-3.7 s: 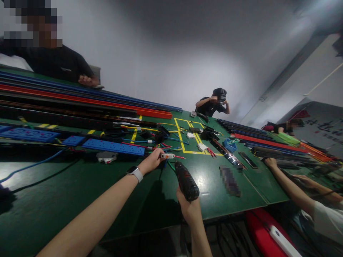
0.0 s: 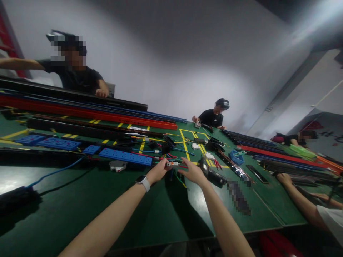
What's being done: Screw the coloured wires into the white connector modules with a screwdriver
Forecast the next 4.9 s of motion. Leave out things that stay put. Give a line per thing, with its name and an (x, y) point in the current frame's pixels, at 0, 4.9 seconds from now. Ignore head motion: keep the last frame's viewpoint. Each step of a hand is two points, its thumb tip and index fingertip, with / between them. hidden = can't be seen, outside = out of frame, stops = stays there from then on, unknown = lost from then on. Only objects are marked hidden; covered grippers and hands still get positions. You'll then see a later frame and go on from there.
white connector module: (173, 164) (101, 158)
right hand: (182, 170)/(183, 158) (108, 163)/(107, 152)

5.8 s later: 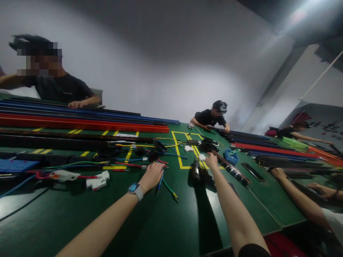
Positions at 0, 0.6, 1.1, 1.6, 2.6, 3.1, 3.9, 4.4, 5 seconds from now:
white connector module: (202, 158) (200, 157) (199, 150) (192, 155) (172, 168) (171, 169) (171, 169) (171, 170) (178, 168)
bundle of coloured wires: (160, 170) (160, 170) (160, 171) (159, 177) stops

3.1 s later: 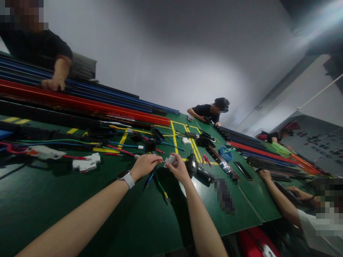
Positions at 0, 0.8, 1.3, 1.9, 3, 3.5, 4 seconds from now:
right hand: (167, 164)/(171, 154) (168, 163)/(170, 154) (167, 163)/(170, 154) (174, 161)/(177, 155) (168, 166)/(169, 164) (169, 161)/(170, 157) (168, 164)/(169, 161)

